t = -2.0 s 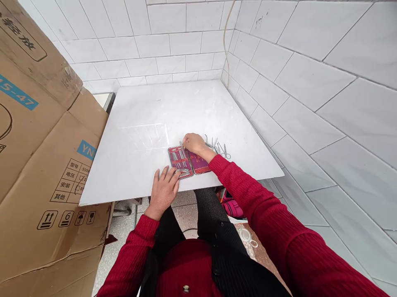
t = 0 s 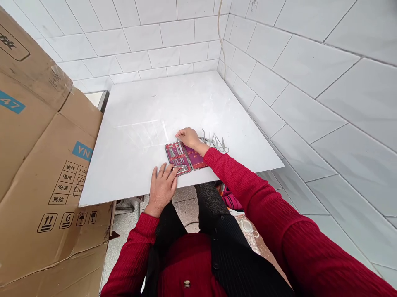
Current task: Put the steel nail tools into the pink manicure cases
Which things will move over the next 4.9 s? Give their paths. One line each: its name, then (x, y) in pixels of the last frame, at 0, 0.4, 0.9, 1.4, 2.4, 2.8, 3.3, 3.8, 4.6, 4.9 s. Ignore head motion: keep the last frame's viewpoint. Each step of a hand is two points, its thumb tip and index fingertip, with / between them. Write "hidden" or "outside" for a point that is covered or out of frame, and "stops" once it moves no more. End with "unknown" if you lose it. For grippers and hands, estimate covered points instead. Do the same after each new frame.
left hand: (175, 178)/(178, 169) (175, 178)/(178, 169) (175, 178)/(178, 169) (175, 177)/(178, 169) (175, 178)/(178, 170) (175, 178)/(178, 170) (175, 178)/(179, 169) (173, 176)/(177, 168) (171, 150)/(173, 145) (171, 151)/(173, 146)
right hand: (182, 137)/(175, 138) (184, 140)/(176, 142) (186, 144)/(177, 146) (185, 147)/(176, 149) (185, 164)/(179, 164) (185, 164)/(178, 164) (184, 163)/(177, 162) (187, 163)/(177, 162) (183, 165)/(176, 161) (183, 164)/(177, 161)

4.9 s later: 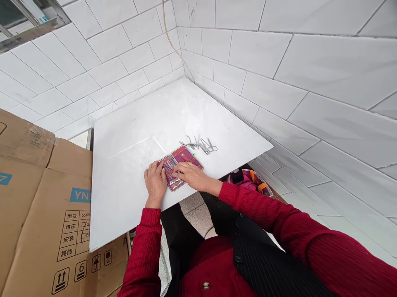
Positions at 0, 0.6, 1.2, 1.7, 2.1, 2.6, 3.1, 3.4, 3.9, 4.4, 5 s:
left hand: (163, 169)/(165, 163) (164, 175)/(167, 168) (174, 193)/(175, 186) (174, 192)/(174, 187) (174, 193)/(174, 187) (174, 193)/(175, 188) (171, 189)/(174, 189) stops
right hand: (178, 178)/(171, 177) (182, 171)/(176, 173) (181, 174)/(178, 176) (188, 171)/(179, 173) (194, 179)/(185, 179) (195, 179)/(185, 178) (197, 178)/(186, 179) (199, 170)/(191, 170) (208, 143)/(208, 144) (206, 146)/(205, 146) (204, 140)/(204, 141)

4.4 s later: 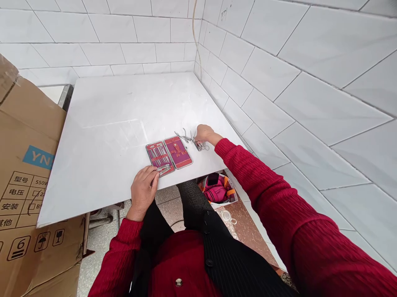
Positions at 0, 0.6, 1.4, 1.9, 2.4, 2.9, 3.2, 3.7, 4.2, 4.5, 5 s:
flat steel nail tool: (192, 134) (194, 136) (187, 137) (181, 144) (181, 146) stops
right hand: (199, 142)/(198, 142) (199, 136)/(199, 137) (183, 139)/(181, 133) (178, 142)/(176, 137) (181, 142)/(176, 140) (181, 142)/(176, 144) (182, 143)/(178, 148) (193, 136)/(189, 136) (206, 140)/(203, 138) (205, 141)/(203, 139) (198, 136)/(197, 136)

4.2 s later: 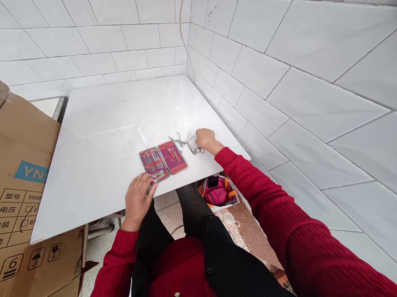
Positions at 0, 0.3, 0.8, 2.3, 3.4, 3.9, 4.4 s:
thin steel nail pick: (190, 138) (190, 138) (189, 138) (179, 139) (176, 141) (175, 143) (176, 146)
right hand: (200, 143)/(198, 141) (200, 144)/(198, 142) (192, 139)/(192, 140) (177, 137)/(180, 137) (176, 142)/(174, 139) (175, 144)/(171, 141) (175, 144)/(172, 144)

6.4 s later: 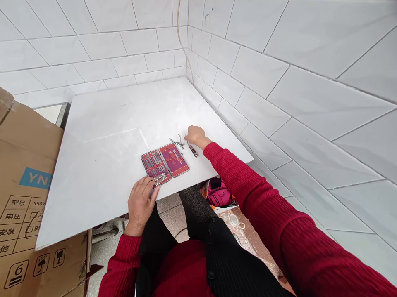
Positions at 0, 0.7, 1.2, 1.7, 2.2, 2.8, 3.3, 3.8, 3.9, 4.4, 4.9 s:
small steel manicure stick: (187, 141) (183, 139) (176, 147) (176, 150) (176, 153) stops
right hand: (187, 139)/(188, 138) (185, 139)/(183, 142) (175, 146)/(175, 150) (177, 150)/(178, 153) (177, 151)/(178, 154) (178, 151)/(172, 149) (178, 151)/(173, 149) (188, 153)/(185, 152) (188, 152)/(184, 151) (187, 149)/(183, 149) (186, 142)/(185, 144)

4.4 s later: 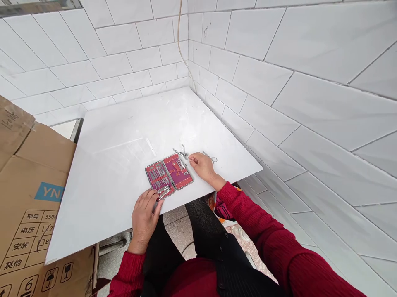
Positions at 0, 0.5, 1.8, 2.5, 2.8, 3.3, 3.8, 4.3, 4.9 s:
steel cuticle nippers: (182, 153) (182, 153) (171, 154) (175, 152) (174, 152) (177, 161) (177, 164) stops
left hand: (161, 201)/(161, 196) (161, 200)/(160, 196) (160, 200)/(159, 195) (174, 166)/(176, 160) (174, 164)/(176, 166) (175, 166)/(178, 167) (173, 166)/(176, 167) (173, 169)/(176, 166) (174, 169)/(176, 167)
right hand: (192, 160)/(188, 159) (190, 152)/(189, 155) (174, 148)/(172, 147) (178, 148)/(174, 144) (177, 146)/(173, 139) (176, 151)/(170, 146) (177, 155)/(172, 153) (179, 151)/(176, 154) (192, 151)/(190, 152)

